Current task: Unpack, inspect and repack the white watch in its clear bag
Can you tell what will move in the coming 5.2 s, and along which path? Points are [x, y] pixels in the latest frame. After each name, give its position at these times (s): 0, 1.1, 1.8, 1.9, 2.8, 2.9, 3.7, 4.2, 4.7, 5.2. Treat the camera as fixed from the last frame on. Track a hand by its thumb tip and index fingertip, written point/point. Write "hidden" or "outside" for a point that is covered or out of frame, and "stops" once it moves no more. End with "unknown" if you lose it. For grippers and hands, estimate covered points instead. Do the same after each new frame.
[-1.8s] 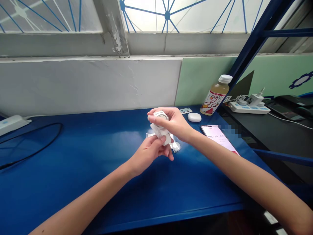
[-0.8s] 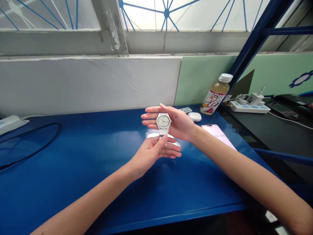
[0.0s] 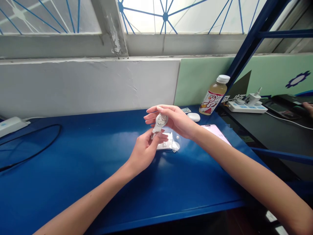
white wristwatch: [161, 121] [183, 135] [178, 136] [177, 137] [174, 137] [174, 138] [168, 141] hidden hidden hidden
left hand: [164, 132]/[166, 132] [166, 148]/[167, 135] [162, 146]/[165, 134] [162, 147]/[164, 135] [163, 148]/[164, 135] [164, 148]/[164, 135] [165, 149]/[165, 135] stops
right hand: [156, 107]/[148, 113] [187, 139]/[182, 137] [180, 143]/[178, 135] [179, 143]/[176, 138] [184, 137]/[179, 135] [183, 139]/[176, 137] [179, 146]/[169, 133] [178, 139]/[170, 135] [174, 147]/[170, 143] [175, 145]/[168, 143]

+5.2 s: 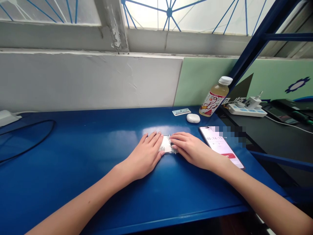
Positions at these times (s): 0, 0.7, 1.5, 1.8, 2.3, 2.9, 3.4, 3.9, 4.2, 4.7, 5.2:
white wristwatch: hidden hidden hidden hidden hidden [175, 135] [171, 137] [170, 139] [169, 140] stops
clear plastic bag with white insert: [165, 144] [166, 144] [165, 145] [166, 144] [166, 144] [173, 140] [170, 143] [169, 145] stops
right hand: [174, 147]/[167, 144] [175, 149]/[170, 145] [175, 148]/[168, 144] [176, 151]/[172, 150] [180, 144]/[169, 140] [183, 129]/[180, 129] [176, 132]/[175, 131] [176, 133]/[174, 131] [178, 133]/[174, 126] [173, 157]/[169, 132] [176, 160]/[172, 130]

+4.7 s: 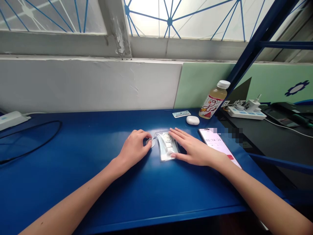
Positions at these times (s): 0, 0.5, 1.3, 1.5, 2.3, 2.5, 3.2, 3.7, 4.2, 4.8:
left hand: [151, 140]/[153, 140] [165, 161]/[164, 133] [165, 164]/[163, 134] [166, 164]/[165, 134] [165, 164]/[164, 135] [165, 164]/[164, 135] [164, 162]/[161, 132] [158, 146]/[158, 134] [160, 155]/[156, 134] [161, 156]/[157, 134]
right hand: [173, 157]/[168, 133] [175, 160]/[172, 131] [177, 160]/[172, 130] [176, 160]/[172, 131] [176, 160]/[172, 130] [176, 160]/[172, 129] [176, 159]/[172, 130] [178, 142]/[179, 144] [177, 156]/[172, 132] [177, 155]/[173, 134]

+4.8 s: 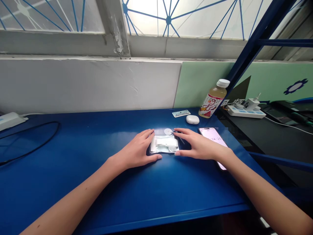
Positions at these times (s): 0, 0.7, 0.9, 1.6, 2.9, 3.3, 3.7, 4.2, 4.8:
clear plastic bag with white insert: [164, 144] [165, 135] [166, 141] [164, 145] [164, 145] [164, 146] [165, 147] [166, 147] [160, 145]
left hand: [161, 157]/[157, 134] [158, 143]/[158, 128] [160, 151]/[159, 125] [159, 154]/[158, 136] [162, 155]/[160, 136] [160, 155]/[159, 138] [161, 157]/[159, 138] [161, 159]/[159, 139] [156, 155]/[156, 139]
right hand: [177, 155]/[173, 134] [179, 135]/[176, 135] [178, 138]/[176, 133] [178, 157]/[173, 134] [171, 149]/[170, 138] [176, 145]/[167, 138] [179, 145]/[165, 138] [180, 145]/[166, 137] [178, 147]/[170, 142]

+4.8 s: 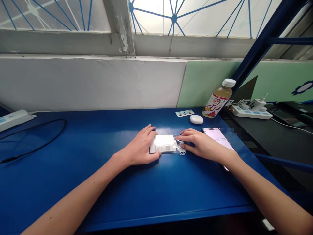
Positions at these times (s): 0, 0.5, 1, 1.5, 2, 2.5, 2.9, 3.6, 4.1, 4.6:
white wristwatch: hidden hidden [179, 140] [180, 142] [193, 125] [202, 125] [174, 123] [169, 125] [170, 126] [177, 122]
clear plastic bag with white insert: [164, 144] [165, 143] [164, 141] [164, 144] [163, 143] [164, 144] [158, 141] stops
left hand: [160, 153]/[160, 137] [166, 152]/[165, 134] [164, 151]/[163, 133] [166, 155]/[165, 137] [163, 153]/[162, 139] [165, 151]/[165, 130] [179, 145]/[185, 153] [173, 142]/[181, 154] [177, 143]/[183, 156] [177, 143]/[179, 143]
right hand: [182, 146]/[174, 141] [178, 146]/[174, 140] [185, 144]/[184, 142] [178, 149]/[174, 141] [195, 126]/[191, 123] [195, 121]/[197, 127] [166, 111]/[167, 122] [173, 113]/[156, 116] [173, 118]/[154, 124] [178, 109]/[173, 114]

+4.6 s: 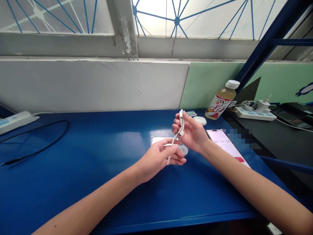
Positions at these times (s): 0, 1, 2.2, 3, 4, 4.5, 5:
white wristwatch: [181, 124] [178, 132] [176, 126] [174, 135] [172, 131] [177, 140] [189, 140]
clear plastic bag with white insert: [163, 142] [163, 142] [163, 142] [163, 142] [163, 142] [163, 142] [170, 144]
left hand: [182, 145]/[183, 145] [190, 159]/[191, 158] [176, 140]/[179, 136] [186, 146]/[187, 152] [176, 139]/[180, 147] [172, 145]/[176, 136] [171, 153]/[167, 127]
right hand: [182, 111]/[177, 115] [173, 119]/[159, 122] [177, 115]/[175, 117] [176, 115]/[161, 128] [178, 111]/[161, 119] [187, 146]/[179, 137] [198, 145]/[190, 140]

